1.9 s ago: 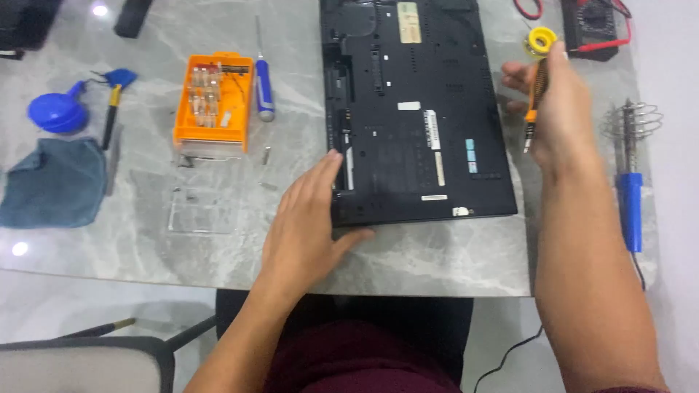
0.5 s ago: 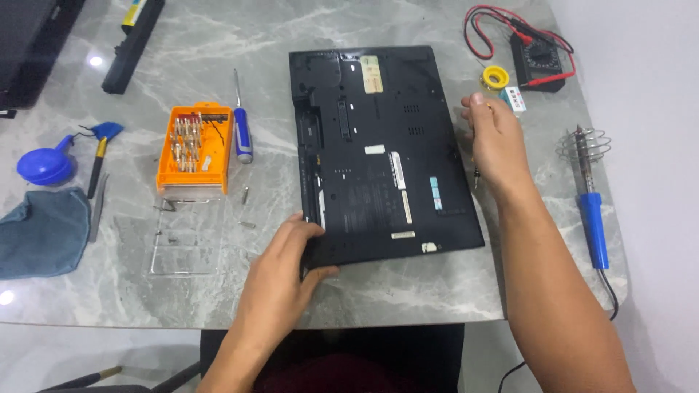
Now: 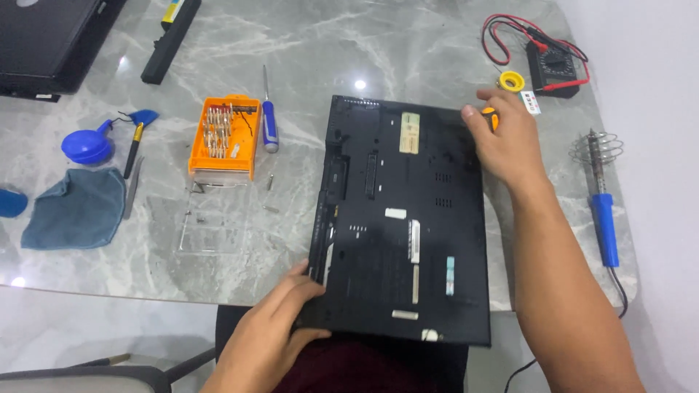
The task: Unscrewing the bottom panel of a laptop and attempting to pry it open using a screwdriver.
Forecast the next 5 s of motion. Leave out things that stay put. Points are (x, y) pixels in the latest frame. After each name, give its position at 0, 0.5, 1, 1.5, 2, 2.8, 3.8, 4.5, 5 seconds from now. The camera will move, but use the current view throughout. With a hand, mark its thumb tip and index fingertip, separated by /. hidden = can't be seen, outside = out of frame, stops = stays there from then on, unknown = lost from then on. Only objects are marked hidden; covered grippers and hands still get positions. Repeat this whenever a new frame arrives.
black laptop: (401, 213) (396, 231) (409, 268) (414, 265) (401, 242) (406, 208) (423, 197) (424, 214) (434, 217)
orange and black screwdriver: (490, 120) (457, 132) (525, 191) (555, 199) (687, 284) (642, 345) (605, 315) (599, 311) (586, 307)
left hand: (327, 332)/(322, 293) (350, 376)/(346, 338) (351, 370)/(343, 329) (344, 370)/(341, 327) (263, 279)/(250, 227) (238, 161)/(269, 131) (333, 142)/(338, 133) (331, 168)/(335, 150) (329, 158)/(330, 153)
right hand: (467, 110)/(476, 122) (427, 139)/(458, 144) (492, 185)/(508, 172) (506, 191)/(551, 208) (638, 245)/(669, 274) (615, 296)/(652, 328) (586, 273)/(604, 303) (568, 289)/(578, 268) (556, 285)/(562, 263)

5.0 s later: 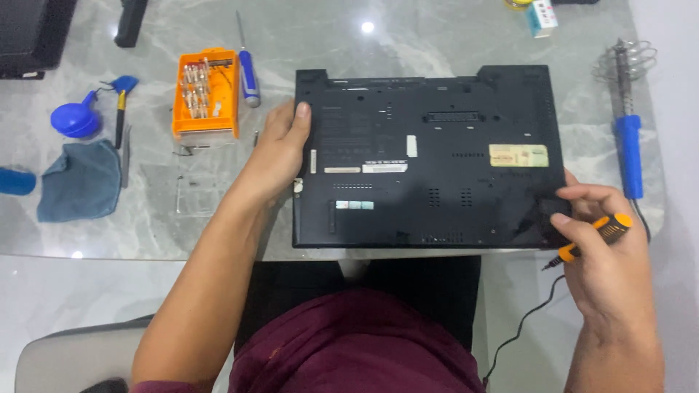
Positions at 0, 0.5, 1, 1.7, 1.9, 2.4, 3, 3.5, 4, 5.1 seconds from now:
orange and black screwdriver: (590, 240) (584, 238) (586, 235) (333, 198) (329, 200) (335, 195) (336, 191) (330, 189) (329, 189) (330, 196)
left hand: (301, 103)/(310, 99) (246, 100)/(292, 95) (300, 214)/(293, 181) (297, 215)/(279, 185) (296, 217)/(279, 185) (297, 217)/(280, 185) (297, 218)/(281, 184) (296, 219)/(280, 183) stops
right hand: (558, 220)/(566, 196) (559, 216)/(567, 196) (560, 229)/(573, 216) (320, 201)/(319, 195) (319, 199)/(316, 197) (322, 195)/(326, 190) (324, 190)/(328, 187) (316, 184)/(322, 186) (314, 182)/(321, 187) (318, 188)/(326, 190)

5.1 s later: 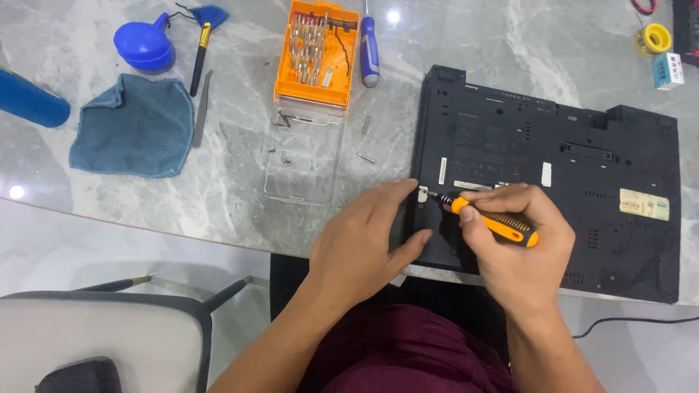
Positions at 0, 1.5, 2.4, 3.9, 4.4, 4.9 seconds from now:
orange and black screwdriver: (487, 219) (488, 216) (485, 218) (508, 213) (496, 168) (478, 171)
left hand: (425, 233)/(411, 183) (426, 232)/(412, 184) (425, 231)/(414, 189) (418, 228)/(409, 203) (421, 229)/(419, 189) (427, 232)/(423, 198)
right hand: (468, 206)/(483, 212) (461, 213)/(480, 215) (460, 213)/(479, 217) (489, 193)/(507, 195) (473, 162)/(521, 130) (442, 171)/(493, 140)

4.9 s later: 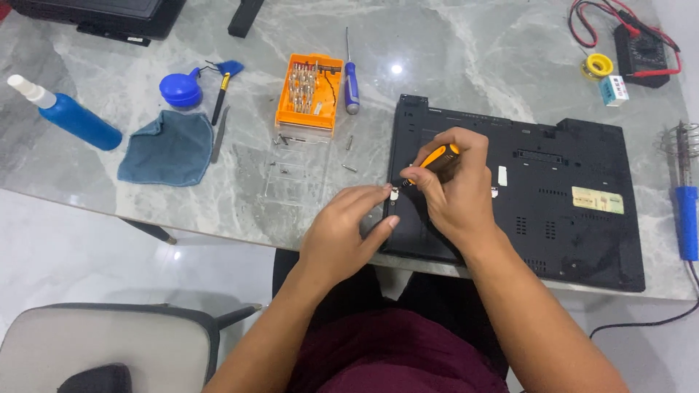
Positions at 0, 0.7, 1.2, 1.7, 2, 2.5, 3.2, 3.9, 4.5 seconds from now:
orange and black screwdriver: (429, 164) (411, 165) (404, 165) (406, 159) (414, 153) (423, 158) (422, 160) (406, 159) (405, 158)
left hand: (395, 218)/(390, 190) (393, 220)/(390, 192) (394, 219)/(389, 189) (397, 215)/(390, 181) (397, 214)/(391, 179) stops
right hand: (401, 165)/(438, 139) (398, 173)/(402, 137) (388, 174)/(401, 149) (400, 171)/(420, 147) (411, 159)/(439, 138) (422, 161)/(456, 147) (422, 165)/(454, 152) (407, 169)/(421, 146) (404, 166)/(407, 145)

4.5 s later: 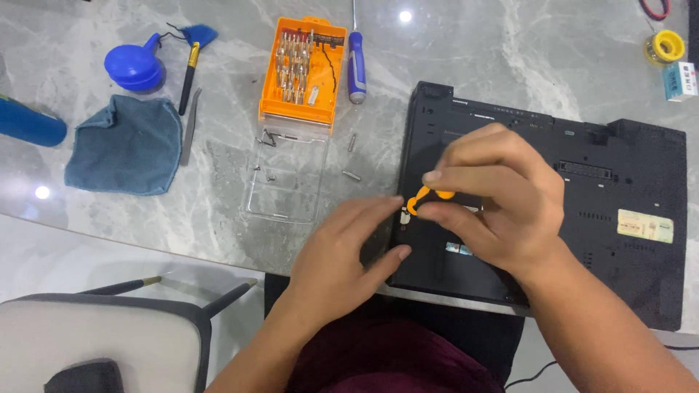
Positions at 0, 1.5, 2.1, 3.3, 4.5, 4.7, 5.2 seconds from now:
orange and black screwdriver: (425, 198) (441, 204) (441, 204) (441, 198) (430, 210) (431, 214) (428, 195)
left hand: (406, 247)/(402, 199) (419, 207)/(427, 191) (421, 208)/(414, 192) (410, 212)/(410, 197) (396, 227)/(401, 182) (398, 230)/(402, 183) (400, 228)/(406, 182)
right hand: (424, 209)/(428, 180) (440, 198)/(430, 184) (426, 210)/(423, 190) (434, 203)/(435, 173) (427, 206)/(431, 167) (424, 211)/(428, 171) (422, 197)/(425, 148)

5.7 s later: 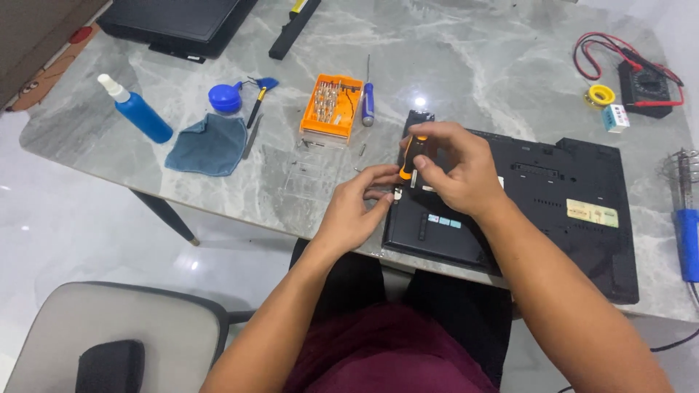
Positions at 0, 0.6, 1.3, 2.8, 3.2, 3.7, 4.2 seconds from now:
right hand: (410, 156)/(409, 128) (411, 157)/(407, 135) (406, 161)/(414, 134) (409, 153)/(400, 142) (403, 160)/(401, 140) stops

